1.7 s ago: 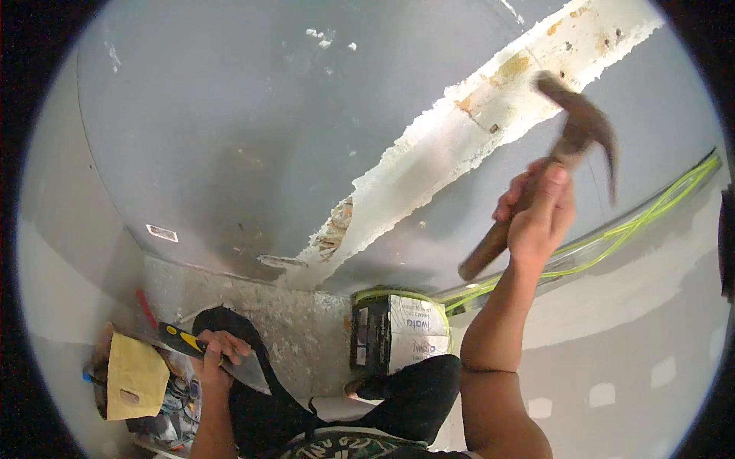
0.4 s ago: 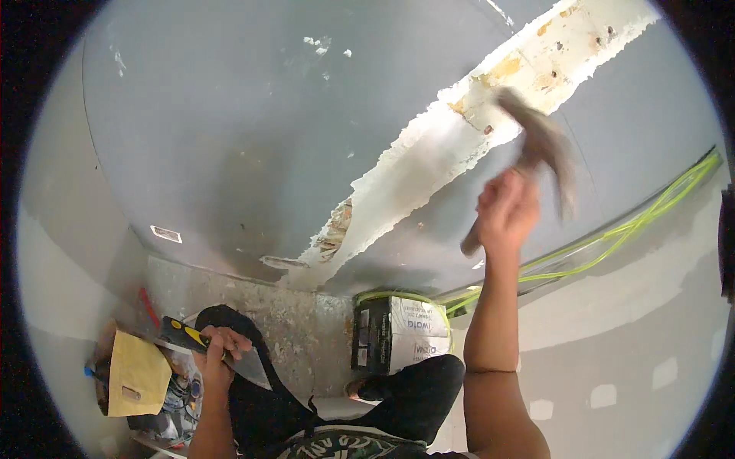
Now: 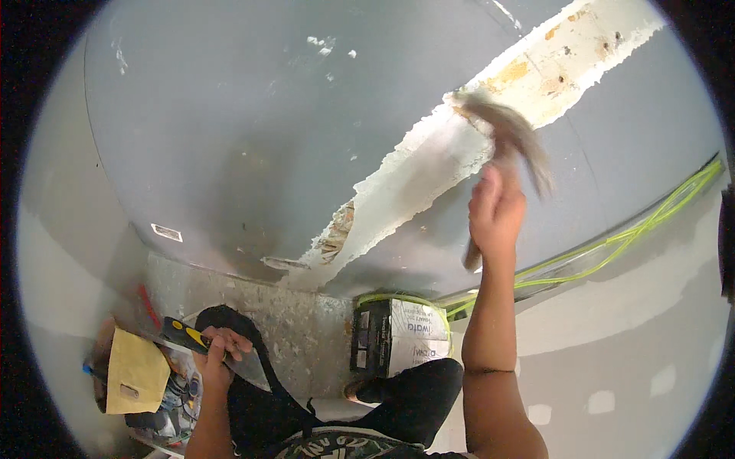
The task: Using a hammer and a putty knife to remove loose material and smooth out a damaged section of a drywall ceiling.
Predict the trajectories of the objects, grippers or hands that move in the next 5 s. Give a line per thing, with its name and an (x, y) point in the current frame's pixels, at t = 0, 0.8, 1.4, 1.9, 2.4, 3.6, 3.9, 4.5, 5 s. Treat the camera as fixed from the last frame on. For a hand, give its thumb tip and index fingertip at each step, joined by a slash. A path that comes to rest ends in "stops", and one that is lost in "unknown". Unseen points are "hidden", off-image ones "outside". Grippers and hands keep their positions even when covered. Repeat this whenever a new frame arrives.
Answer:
claw hammer with wooden handle: (500, 164) (448, 197) (340, 352) (330, 366) (324, 370) stops
putty knife with black and yellow handle: (216, 350) (215, 348) (208, 348) (235, 332) (292, 321) (373, 216) (373, 217) (372, 222) (380, 200)
left hand: (219, 331)/(224, 341) (216, 331)/(219, 339) (203, 328)/(209, 338) (228, 312)/(232, 320) (303, 332)/(311, 319) (356, 239)/(352, 236) (352, 243)/(352, 235) (353, 242)/(355, 245) (357, 224)/(355, 236)
right hand: (488, 170)/(483, 181) (423, 202)/(427, 197) (319, 330)/(324, 334) (310, 360)/(311, 363) (354, 298)/(336, 298) (381, 210)/(370, 211) (377, 210)/(365, 214) (374, 213)/(367, 218) (391, 184)/(378, 192)

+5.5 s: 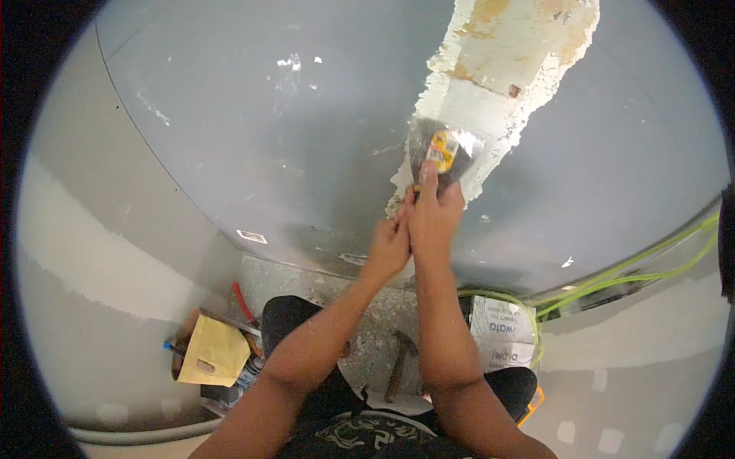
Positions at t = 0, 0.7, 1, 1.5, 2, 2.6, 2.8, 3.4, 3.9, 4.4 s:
putty knife with black and yellow handle: (431, 180) (428, 177) (419, 223) (421, 219) (418, 223) (408, 242) (416, 224) (399, 225) (402, 237) (406, 148)
left hand: (407, 215)/(409, 231) (405, 214)/(401, 235) (398, 244)/(396, 269) (403, 237)/(406, 258) (404, 245)/(403, 256) (398, 270)/(392, 249) (402, 251)/(394, 235) (385, 244)/(386, 246) (388, 251)/(390, 284) (389, 180)/(390, 205)
right hand: (427, 173)/(423, 185) (425, 158)/(427, 166) (419, 198)/(410, 207) (424, 187)/(422, 195) (414, 196)/(411, 204) (409, 214)/(407, 223) (410, 203)/(412, 210) (398, 199)/(394, 209) (402, 211)/(398, 220) (400, 118)/(401, 136)

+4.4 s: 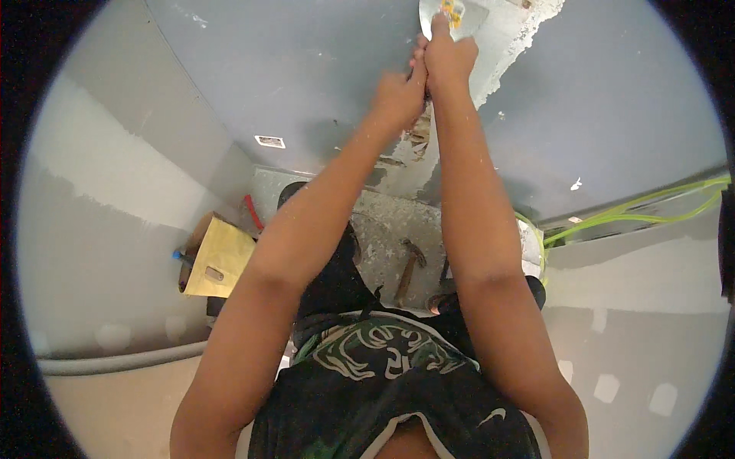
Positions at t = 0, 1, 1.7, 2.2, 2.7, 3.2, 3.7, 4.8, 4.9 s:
putty knife with black and yellow handle: (440, 44) (442, 113) (447, 87) (452, 74) (461, 89) (437, 113) (455, 117) (453, 96) (450, 117)
left hand: (424, 66)/(420, 93) (423, 123)/(421, 148) (428, 102)/(423, 129) (427, 94)/(426, 118) (439, 108)/(433, 132) (423, 124)/(418, 152) (444, 123)/(437, 153) (442, 118)/(435, 129) (440, 131)/(433, 141)
right hand: (437, 17)/(436, 34) (442, 85)/(435, 95) (450, 62)/(444, 69) (447, 51)/(439, 64) (455, 64)/(452, 68) (438, 89)/(435, 89) (460, 88)/(459, 93) (459, 71)/(458, 72) (451, 90)/(447, 89)

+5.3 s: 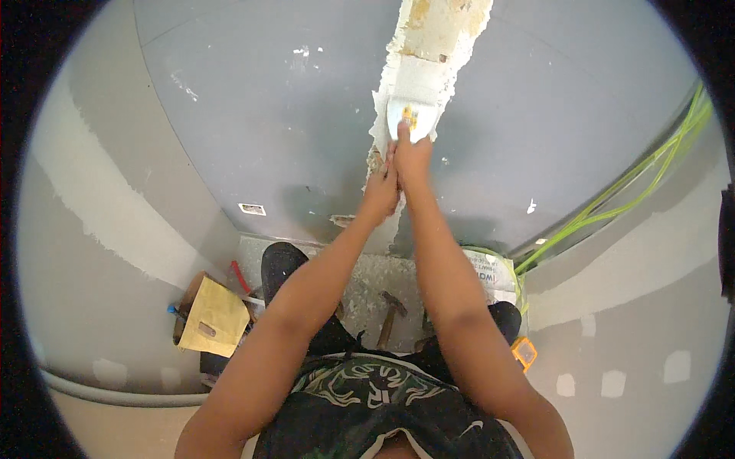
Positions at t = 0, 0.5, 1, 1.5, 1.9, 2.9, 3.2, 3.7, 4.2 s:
putty knife with black and yellow handle: (403, 142) (405, 118) (409, 121) (409, 148) (399, 181) (408, 134) (414, 136) (405, 181) (411, 124)
left hand: (402, 170)/(404, 187) (392, 136)/(398, 166) (393, 140)/(396, 172) (399, 163)/(400, 192) (394, 192)/(392, 203) (399, 153)/(402, 183) (399, 151)/(396, 168) (398, 195)/(397, 222) (401, 137)/(399, 173)
right hand: (410, 130)/(408, 136) (403, 97)/(401, 109) (404, 105)/(403, 110) (409, 129)/(410, 132) (399, 160)/(399, 161) (408, 117)/(407, 121) (410, 111)/(411, 115) (405, 162)/(406, 161) (412, 105)/(412, 112)

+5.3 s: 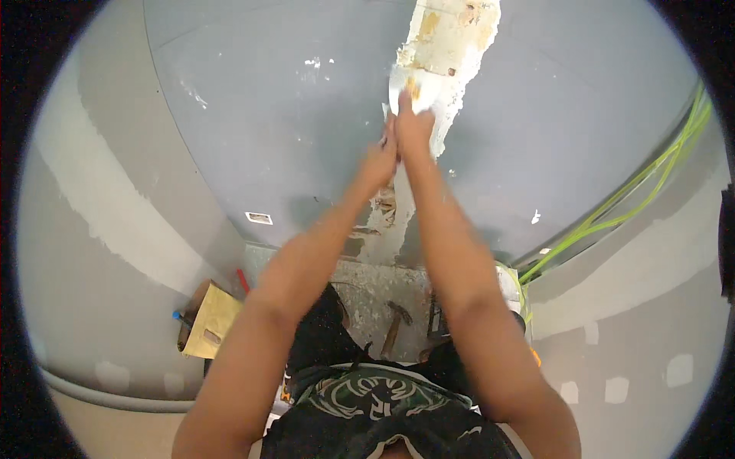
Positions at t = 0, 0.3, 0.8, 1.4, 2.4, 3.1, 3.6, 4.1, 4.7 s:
putty knife with black and yellow handle: (405, 111) (402, 77) (423, 292) (372, 119) (396, 164) (369, 110) (388, 147) (377, 139) (393, 146)
left hand: (389, 157)/(383, 120) (397, 90)/(403, 125) (259, 202)/(278, 201) (260, 326)/(266, 329) (278, 346)/(283, 351) (271, 349)/(277, 354) (277, 351)/(284, 355) (276, 357)/(281, 360) (274, 359)/(280, 362)
right hand: (403, 92)/(401, 95) (401, 52)/(398, 65) (413, 278)/(418, 282) (372, 99)/(383, 114) (400, 134)/(394, 149) (391, 83)/(383, 104) (395, 114)/(388, 126) (380, 110)/(371, 128) (403, 122)/(396, 135)

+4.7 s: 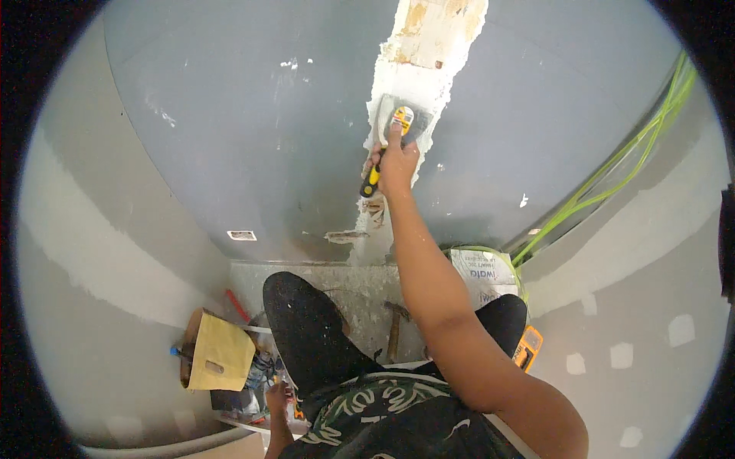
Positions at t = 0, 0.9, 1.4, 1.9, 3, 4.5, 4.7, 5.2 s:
putty knife with black and yellow handle: (388, 146) (387, 115) (397, 159) (504, 266) (491, 265) (534, 350) (528, 361) hidden
left hand: (281, 376)/(287, 378) (279, 384)/(281, 383) (284, 359)/(287, 361) (240, 268)/(238, 267) (405, 290)/(398, 290) (536, 200)/(532, 216) (537, 216)/(528, 231) (536, 258)/(528, 261)
right hand: (398, 120)/(390, 134) (394, 83)/(385, 95) (398, 127)/(393, 155) (503, 260)/(504, 253) (489, 269)/(492, 266) (538, 337)/(535, 337) (539, 344)/(538, 341) (587, 291)/(585, 293)

